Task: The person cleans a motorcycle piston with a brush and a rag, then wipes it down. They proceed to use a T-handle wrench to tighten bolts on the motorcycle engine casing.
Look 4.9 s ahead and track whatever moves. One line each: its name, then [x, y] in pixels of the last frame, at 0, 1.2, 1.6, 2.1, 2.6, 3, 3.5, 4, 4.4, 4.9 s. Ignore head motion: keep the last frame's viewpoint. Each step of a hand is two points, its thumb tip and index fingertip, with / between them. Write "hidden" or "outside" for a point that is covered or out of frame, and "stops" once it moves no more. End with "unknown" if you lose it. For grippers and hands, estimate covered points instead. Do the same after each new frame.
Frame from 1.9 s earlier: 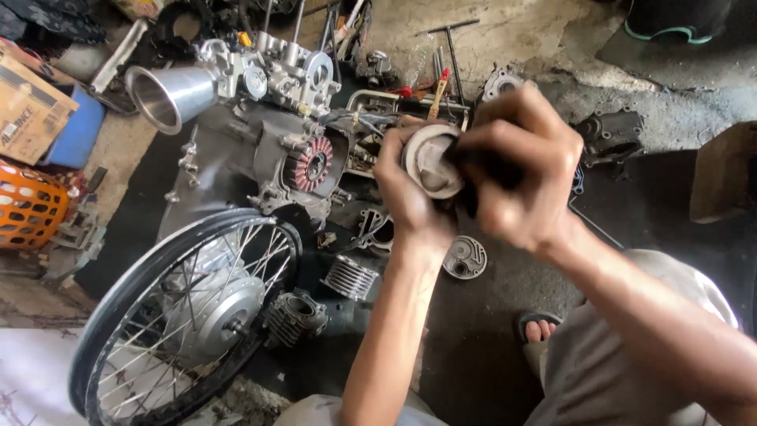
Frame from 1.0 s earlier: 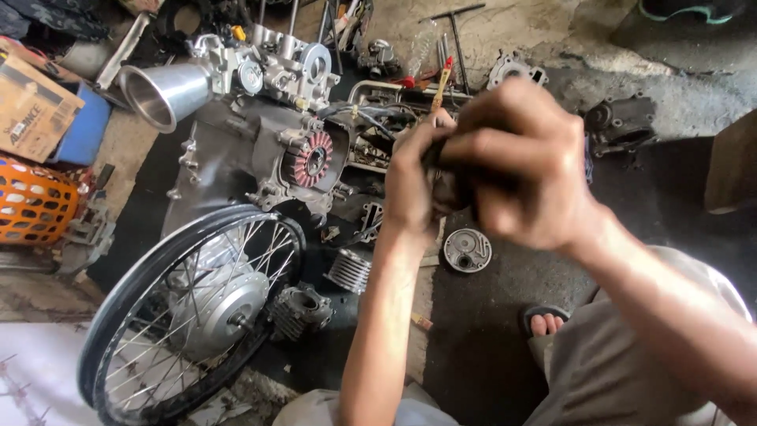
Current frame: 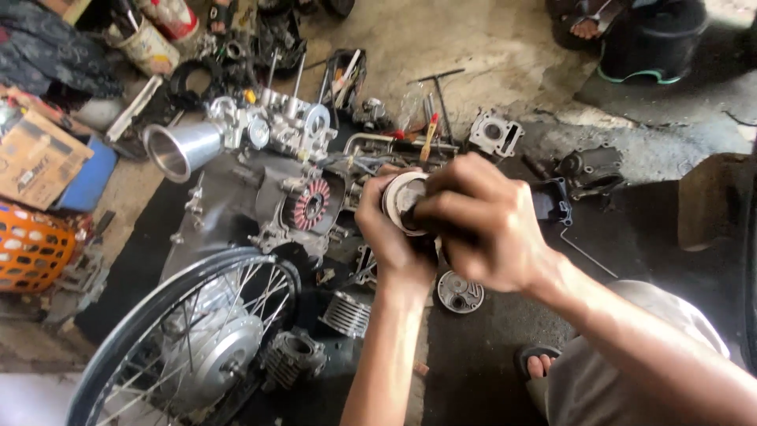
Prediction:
silver motorcycle piston: [409, 204] [407, 193] [417, 189] [454, 177] [439, 199] [430, 214] [444, 210] [415, 204] [404, 199] [393, 195]
dark olive rag: [428, 222] [431, 230] [448, 222] [527, 170] [462, 229] [455, 233] [469, 196] [446, 229] [442, 218] [437, 212]
left hand: [388, 179]/[404, 174] [375, 165]/[403, 164] [379, 147]/[419, 155] [425, 150]/[437, 147] [418, 177]/[448, 171] [420, 178]/[446, 186] [413, 173]/[433, 179] [383, 174]/[408, 180] [369, 166]/[392, 171] [367, 172]/[392, 169]
right hand: [447, 235]/[421, 210] [443, 221]/[416, 220] [442, 225]/[428, 206] [504, 143]/[497, 170] [450, 188]/[456, 205] [442, 199]/[457, 226] [447, 161]/[460, 192] [430, 194]/[446, 219] [422, 195]/[439, 211] [433, 211]/[425, 200]

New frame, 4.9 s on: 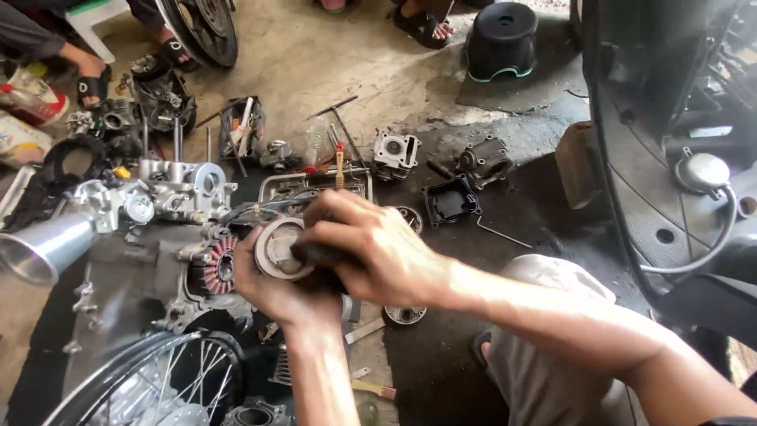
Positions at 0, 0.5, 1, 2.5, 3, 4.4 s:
silver motorcycle piston: [285, 248] [305, 253] [316, 262] [341, 308] [301, 346] outside
dark olive rag: [322, 256] [332, 266] [347, 247] [449, 250] [416, 321] [387, 384]
left hand: [251, 235]/[275, 224] [283, 224]/[300, 217] [291, 232]/[301, 237] [315, 291]/[337, 276] [273, 323]/[304, 317] outside
right hand: [318, 256]/[306, 248] [338, 262]/[300, 257] [332, 255]/[293, 251] [425, 232]/[421, 230] [396, 281]/[403, 280] [241, 420]/[206, 406]

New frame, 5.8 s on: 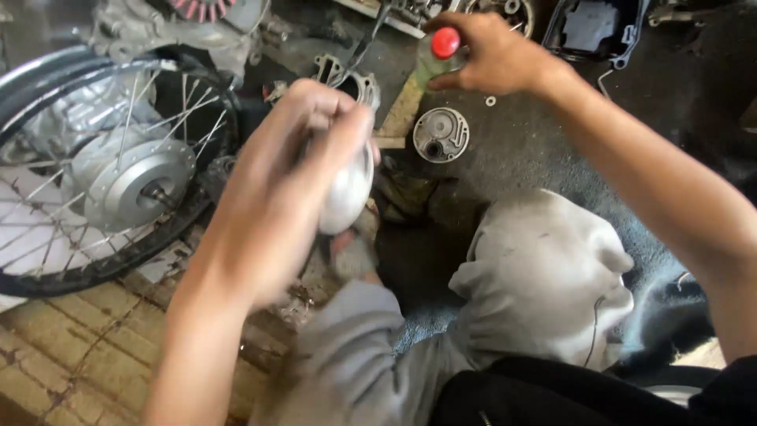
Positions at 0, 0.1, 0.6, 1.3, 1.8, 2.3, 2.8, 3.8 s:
silver motorcycle piston: [347, 183] [367, 122] [422, 131] [408, 147] [357, 169] [349, 162] [360, 156] [360, 156]
plastic bottle with red cap: [439, 57] [440, 60] [462, 69] [475, 77] [466, 73] [462, 84] [465, 80] [455, 96]
left hand: [355, 122]/[370, 141] [393, 107]/[381, 92] [431, 124]/[428, 122] [402, 140]/[410, 133] [354, 172]/[352, 156] [368, 170]/[368, 148] [446, 187]/[453, 122] [450, 167]/[429, 131]
right hand: [435, 88]/[429, 29] [439, 87]/[433, 30] [457, 96]/[451, 41] [473, 108]/[457, 52] [462, 100]/[456, 63] [489, 107]/[449, 96] [452, 110]/[460, 52] [447, 117]/[447, 87]

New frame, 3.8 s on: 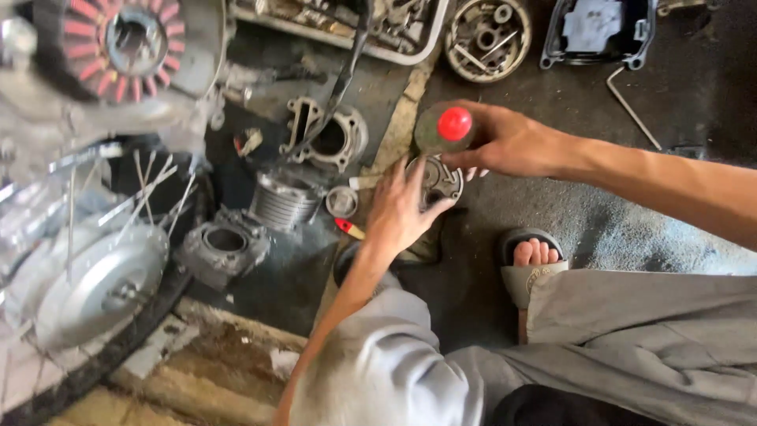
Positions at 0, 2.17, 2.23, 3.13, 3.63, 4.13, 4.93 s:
plastic bottle with red cap: [446, 130] [443, 115] stops
silver L-shaped hex key: [630, 111] [655, 107] [654, 105] [410, 66] outside hidden outside
left hand: [452, 206]/[421, 167] [420, 70]/[397, 74] [422, 66]/[403, 72] [45, 171]/[165, 67] outside outside outside
right hand: [444, 163]/[436, 124] [651, 126]/[668, 109] [629, 133]/[653, 115] unknown

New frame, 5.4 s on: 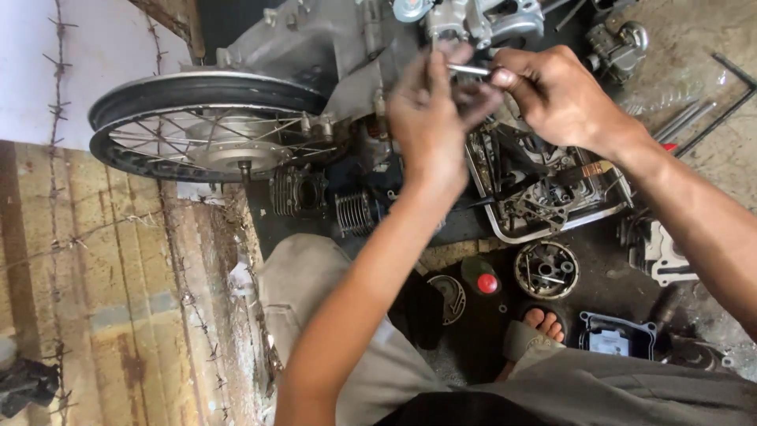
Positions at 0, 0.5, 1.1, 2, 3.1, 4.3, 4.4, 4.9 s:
silver L-shaped hex key: [470, 70] [487, 73] [501, 66] hidden [418, 60] [406, 103] stops
left hand: [440, 61]/[453, 49] [466, 55]/[490, 53] [466, 54]/[490, 53] [454, 57]/[482, 52] [336, 59]/[344, 58] [310, 70]/[331, 70] [311, 71]/[331, 71] [323, 59]/[345, 63]
right hand: [496, 81]/[502, 102] [501, 79]/[505, 104] [530, 62]/[545, 97] outside [513, 34]/[499, 37] [465, 25]/[472, 42] [462, 36]/[473, 42] [448, 40]/[455, 79]

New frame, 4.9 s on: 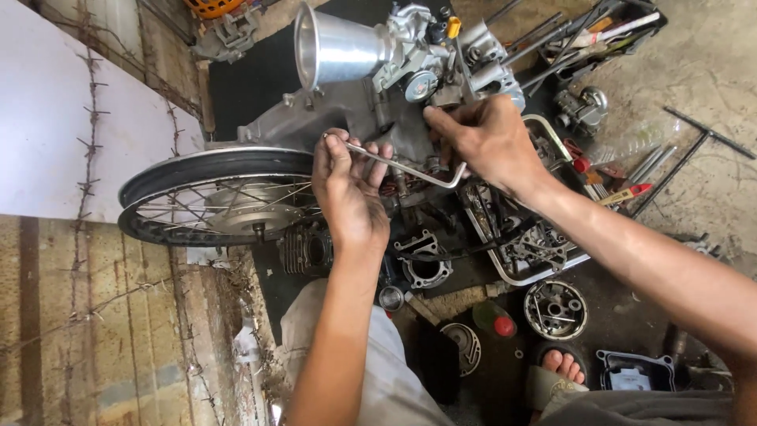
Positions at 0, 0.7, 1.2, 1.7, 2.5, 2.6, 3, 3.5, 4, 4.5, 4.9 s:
silver L-shaped hex key: [402, 167] [405, 169] [404, 167] [404, 168] [404, 170] [403, 170] [406, 169] [407, 167] [407, 168] [407, 167] [408, 150]
left hand: [328, 134]/[345, 135] [334, 135]/[350, 137] [334, 134]/[350, 135] [328, 135]/[345, 134] [331, 136]/[348, 135] [332, 137]/[348, 135] [335, 135]/[351, 136] [336, 132]/[352, 133] [333, 130]/[353, 129] [335, 132]/[351, 134] [362, 136]/[366, 121]
right hand: [430, 115]/[438, 144] [437, 113]/[439, 127] [444, 112]/[441, 119] [445, 110]/[442, 118] [450, 108]/[439, 119] [446, 114]/[441, 122] [448, 111]/[443, 122] [449, 109]/[445, 119] [444, 104]/[441, 121] [460, 98]/[438, 126] [468, 132]/[448, 155]

